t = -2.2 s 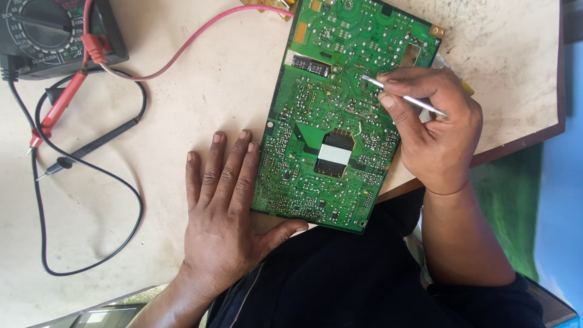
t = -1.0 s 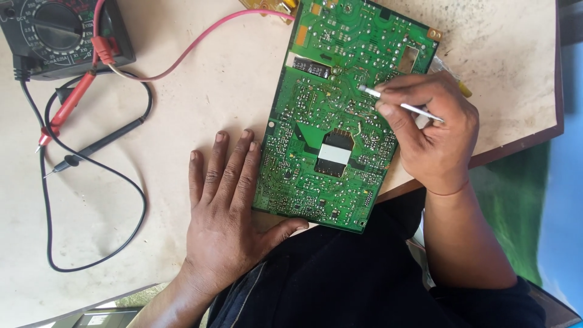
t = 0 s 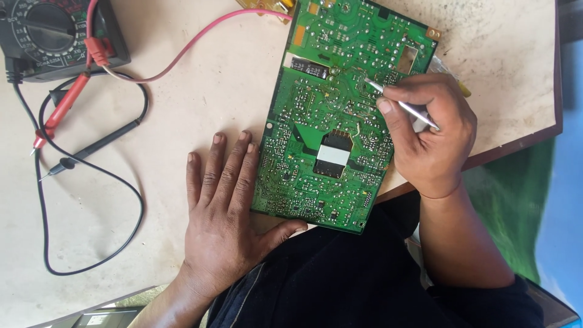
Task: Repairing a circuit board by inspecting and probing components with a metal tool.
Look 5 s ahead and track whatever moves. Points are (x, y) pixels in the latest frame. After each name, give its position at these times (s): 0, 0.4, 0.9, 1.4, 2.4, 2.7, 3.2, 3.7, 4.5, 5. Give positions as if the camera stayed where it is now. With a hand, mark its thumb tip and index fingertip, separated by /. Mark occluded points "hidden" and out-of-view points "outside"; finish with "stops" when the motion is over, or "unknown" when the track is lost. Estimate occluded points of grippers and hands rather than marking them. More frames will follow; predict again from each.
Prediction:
thin metal tool: (403, 104) (416, 103) (415, 109) (415, 100) (415, 104) (416, 107) (432, 124) (417, 120) (411, 124) (408, 136)
right hand: (382, 99)/(394, 95) (397, 100)/(405, 93) (398, 105)/(405, 97) (398, 97)/(405, 90) (399, 99)/(406, 92) (399, 101)/(407, 94) (414, 123)/(427, 112) (404, 127)/(408, 114) (400, 124)/(397, 114) (392, 133)/(394, 121)

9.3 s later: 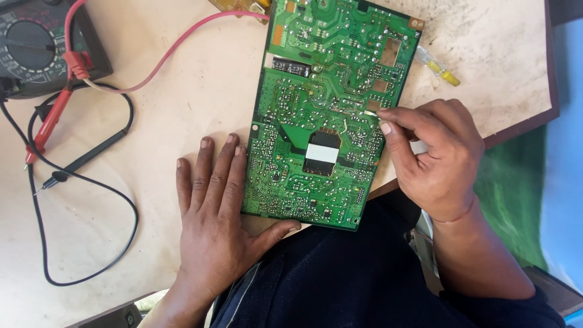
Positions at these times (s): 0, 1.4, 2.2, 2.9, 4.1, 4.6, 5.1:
thin metal tool: (403, 125) (403, 118) (395, 89) (382, 85) stops
right hand: (387, 120)/(384, 110) (384, 116)/(382, 107) (377, 93)/(372, 98) (387, 98)/(371, 101) (382, 100)/(369, 103) (385, 103)/(365, 103) (383, 101)/(365, 104)

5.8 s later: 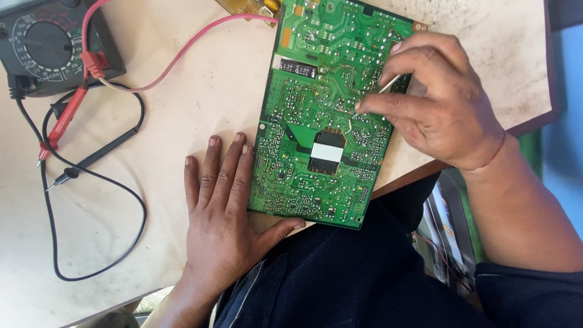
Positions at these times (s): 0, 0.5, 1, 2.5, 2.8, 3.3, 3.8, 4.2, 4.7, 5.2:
thin metal tool: (381, 91) (387, 90) (391, 95) (420, 146) (418, 151) (417, 154) (430, 146) (415, 142) (416, 143) (413, 151)
right hand: (377, 101)/(363, 104) (377, 95)/(367, 96) (378, 100)/(369, 102) (402, 144)/(406, 129) (401, 147)/(404, 134) (402, 151)/(405, 138) (426, 157)/(425, 141) (385, 143)/(401, 134) (381, 144)/(397, 137) (383, 149)/(398, 146)

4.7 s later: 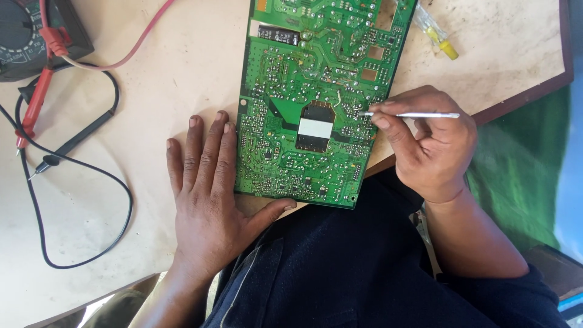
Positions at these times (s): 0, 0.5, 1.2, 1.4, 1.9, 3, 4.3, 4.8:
green and brown circuit board: (323, 83) (323, 83) (323, 83) (323, 83) (323, 83) (365, 94) (282, 87) (293, 88)
thin metal tool: (410, 115) (407, 124) (406, 129) (404, 135) (410, 125) hidden (443, 68) (442, 99)
left hand: (297, 201)/(228, 128) (298, 201)/(228, 128) (300, 204)/(231, 126) (300, 208)/(230, 128) (300, 214)/(229, 131) (295, 204)/(201, 122) (195, 159)/(162, 120) (194, 153)/(166, 97)
right hand: (372, 117)/(390, 110) (376, 123)/(391, 119) (377, 125)/(392, 124) (374, 133)/(389, 130) (380, 129)/(397, 120) (422, 123)/(430, 104) (416, 98)/(429, 54) (409, 120)/(425, 104)

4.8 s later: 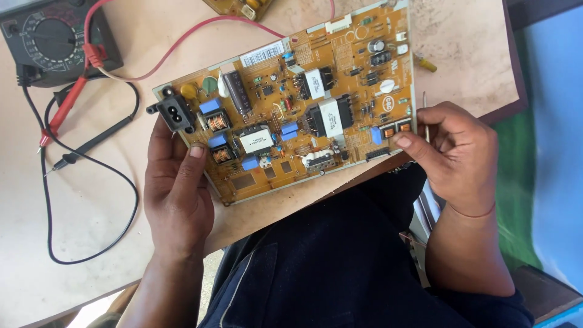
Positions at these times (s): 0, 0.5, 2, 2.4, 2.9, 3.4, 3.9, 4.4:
green and brown circuit board: (291, 102) (284, 101) hidden (329, 36) stops
thin metal tool: (425, 118) (410, 124) (331, 189) (358, 182) (402, 110) (393, 130) (389, 131) (385, 129)
left hand: (199, 154)/(178, 104) (270, 172)/(206, 98) unknown
right hand: (397, 136)/(411, 122) (381, 137)/(398, 130) (323, 205)/(316, 177) (346, 198)/(344, 169) (381, 109)/(381, 96) (375, 123)/(379, 114) (375, 126)/(375, 116) (372, 123)/(371, 113)

